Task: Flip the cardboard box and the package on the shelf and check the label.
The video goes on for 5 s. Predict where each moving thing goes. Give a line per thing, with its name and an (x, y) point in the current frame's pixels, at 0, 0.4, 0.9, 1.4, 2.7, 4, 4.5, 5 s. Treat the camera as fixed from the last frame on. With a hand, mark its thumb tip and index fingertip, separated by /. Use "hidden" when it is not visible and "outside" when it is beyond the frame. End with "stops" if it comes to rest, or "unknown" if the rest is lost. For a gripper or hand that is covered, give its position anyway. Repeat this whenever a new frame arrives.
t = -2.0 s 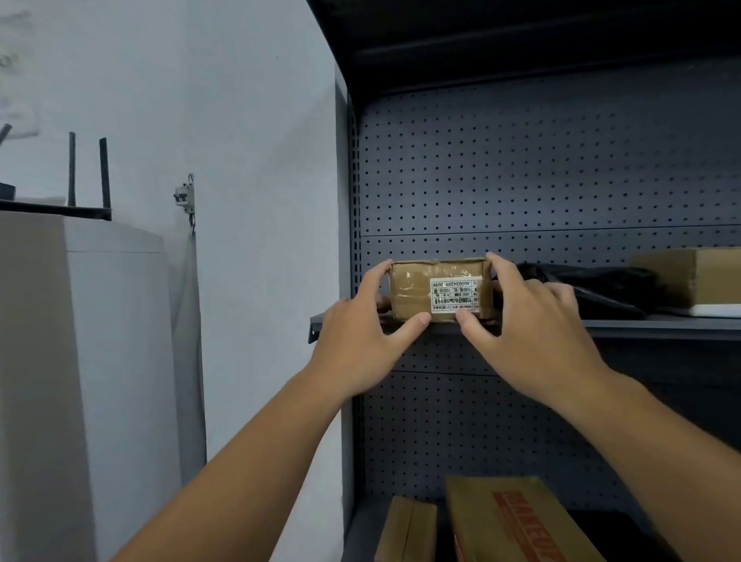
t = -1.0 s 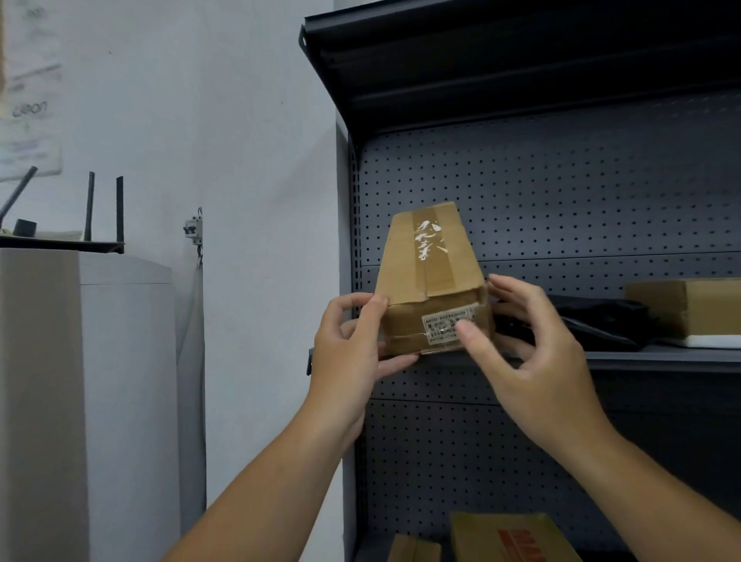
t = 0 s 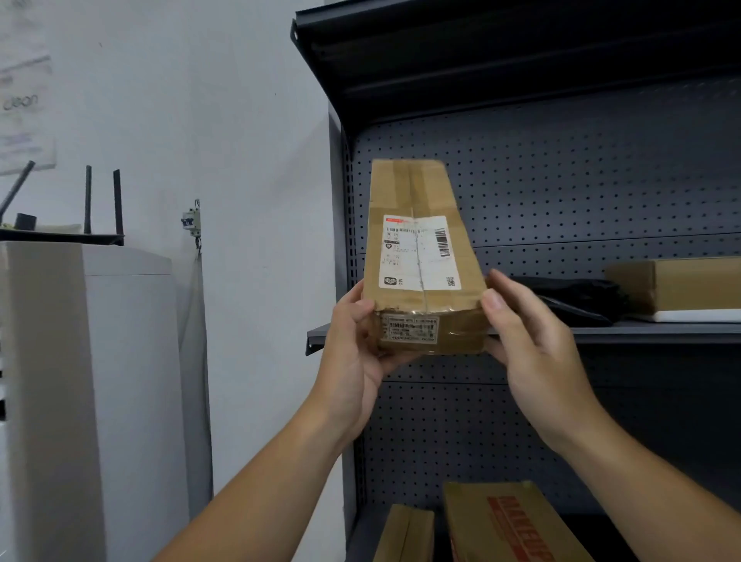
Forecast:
long taped cardboard box: (421, 261) (435, 194) (416, 222) (397, 303) stops
black package with torn label: (570, 300) (570, 300) (570, 300) (570, 300) (575, 287) (632, 182) (638, 176) (534, 274)
left hand: (372, 302)/(390, 279) (380, 333)/(379, 271) (367, 315)/(364, 272) (375, 285)/(377, 286) (590, 307)/(543, 276) (553, 264)/(519, 223) (558, 264)/(539, 224) (554, 295)/(498, 242)
right hand: (486, 302)/(480, 264) (492, 322)/(499, 268) (462, 307)/(467, 269) (428, 275)/(419, 307) (583, 292)/(593, 244) (659, 255)/(665, 201) (664, 257)/(667, 195) (563, 267)/(549, 272)

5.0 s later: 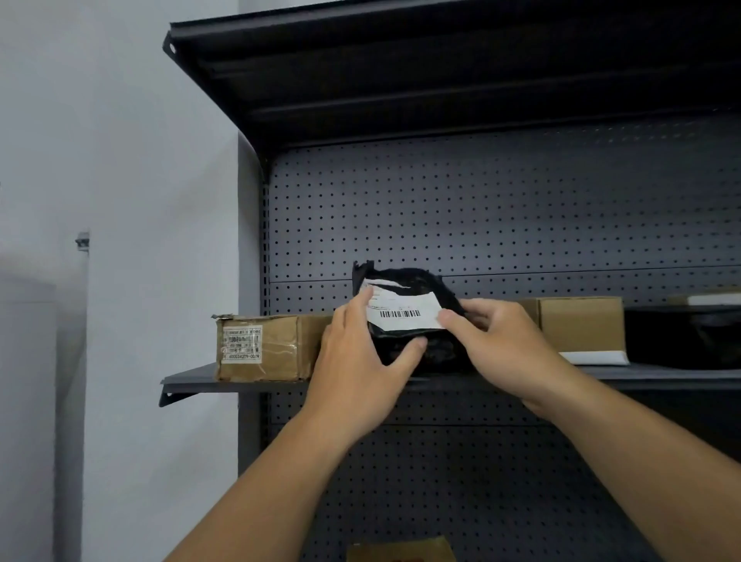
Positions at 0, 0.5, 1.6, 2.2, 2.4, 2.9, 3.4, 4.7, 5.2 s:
black package with torn label: (408, 315) (404, 343) stops
small cardboard box with white label: (575, 330) (575, 330) (582, 326) (577, 278) (591, 267) (638, 254) (617, 269) (600, 333) (600, 333)
black package with white label: (685, 337) (685, 337) (685, 337) (685, 337) (685, 337) (685, 337) (685, 337) (685, 337) (734, 340)
left hand: (426, 340)/(375, 279) (437, 318)/(408, 270) (644, 315)/(570, 295) (531, 274)/(550, 286) (531, 288)/(547, 283) (612, 287)/(575, 261) (602, 274)/(568, 259) outside/(721, 284) outside/(730, 306)
right hand: (441, 307)/(432, 312) (533, 275)/(538, 252) (672, 332)/(632, 301) (623, 299)/(615, 281) (629, 295)/(630, 267) (670, 300)/(691, 238) (656, 297)/(649, 253) outside outside

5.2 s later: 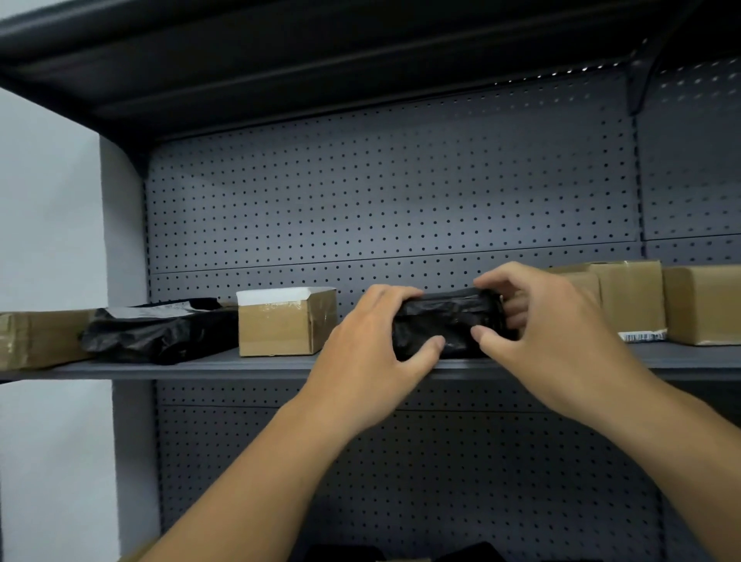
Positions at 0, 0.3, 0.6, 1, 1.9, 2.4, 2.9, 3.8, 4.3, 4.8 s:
black package with white label: (448, 324) (433, 325) (431, 326) (445, 329) (392, 259) (414, 215) (429, 171) (396, 286) (379, 325) (351, 325)
left hand: (444, 333)/(430, 290) (446, 346)/(415, 294) (448, 360)/(412, 295) (443, 377)/(426, 294) (327, 252)/(320, 256) (361, 281)/(333, 264) (364, 310)/(326, 254) (383, 284)/(346, 246) (369, 314)/(344, 278) (494, 263)/(500, 241)
right hand: (470, 327)/(471, 283) (458, 323)/(456, 289) (454, 309)/(449, 292) (475, 266)/(475, 288) (420, 289)/(449, 258) (451, 251)/(445, 212) (455, 289)/(460, 216) (424, 275)/(415, 281) (416, 290)/(432, 270) (576, 285)/(592, 253)

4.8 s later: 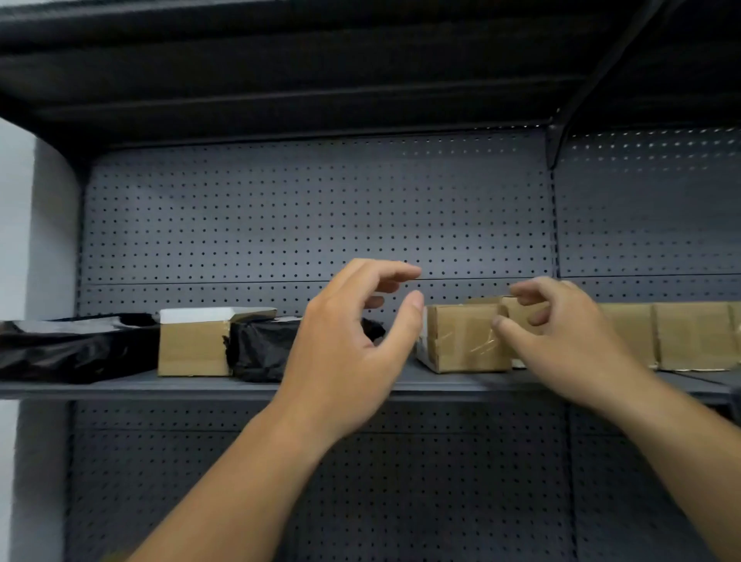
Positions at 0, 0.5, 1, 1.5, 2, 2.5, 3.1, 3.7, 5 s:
small cardboard box with handwritten label: (467, 337) (488, 335) (475, 315) (458, 320) (457, 288) (487, 262) (508, 243) (519, 259) (583, 288)
left hand: (414, 294)/(420, 275) (470, 332)/(443, 286) (486, 358)/(445, 281) (492, 347)/(432, 249) (484, 315)/(409, 281) (475, 311)/(440, 276) (454, 278)/(447, 249) (463, 290)/(459, 268) (484, 363)/(468, 337)
right hand: (492, 316)/(507, 288) (511, 338)/(514, 319) (511, 343)/(491, 289) (515, 322)/(492, 280) (481, 314)/(495, 291) (518, 289)/(510, 242) (547, 302)/(534, 247) (575, 320)/(557, 260) (660, 361)/(611, 299)

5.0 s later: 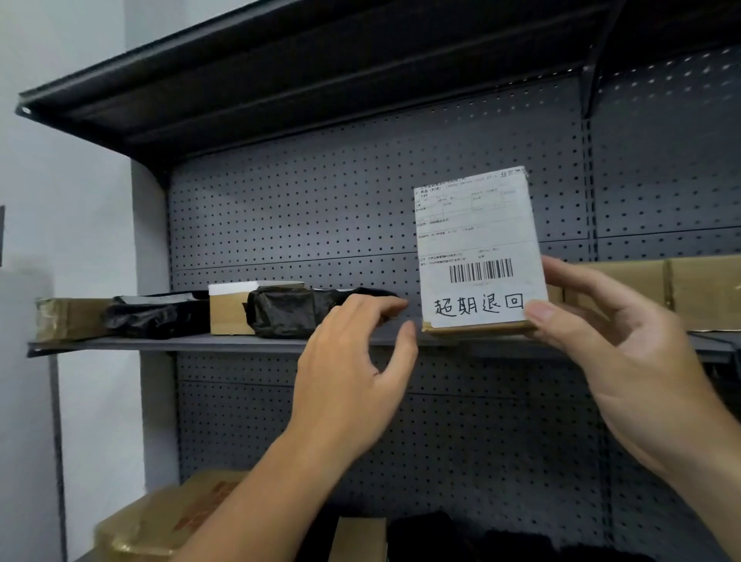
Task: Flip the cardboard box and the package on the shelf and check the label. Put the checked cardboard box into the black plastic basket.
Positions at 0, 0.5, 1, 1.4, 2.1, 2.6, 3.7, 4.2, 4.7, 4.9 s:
small cardboard box with handwritten label: (480, 251) (423, 407) hidden hidden hidden hidden hidden hidden hidden hidden
left hand: (412, 323)/(411, 302) (376, 468)/(394, 430) unknown
right hand: (545, 315)/(533, 259) (514, 539)/(531, 428) unknown

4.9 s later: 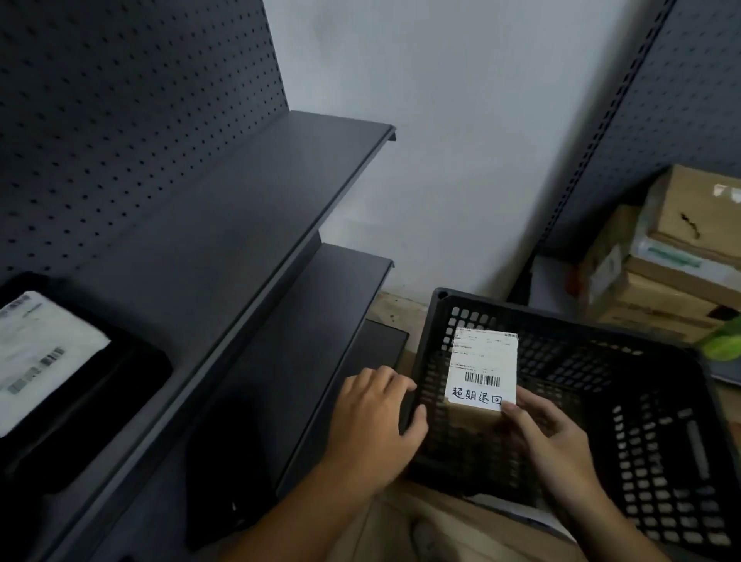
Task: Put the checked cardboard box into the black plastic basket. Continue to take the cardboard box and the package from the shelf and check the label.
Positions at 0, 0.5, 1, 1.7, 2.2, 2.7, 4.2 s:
small cardboard box with handwritten label: (482, 374) (459, 350) (445, 363) (455, 339) hidden hidden hidden
left hand: (425, 406)/(415, 391) (455, 337)/(448, 329) (449, 341)/(444, 331) (429, 349)/(421, 332) (224, 488)/(192, 454) unknown
right hand: (501, 410)/(505, 394) (473, 368)/(477, 359) (459, 379)/(463, 372) (451, 331)/(453, 307) (205, 472)/(175, 433) unknown

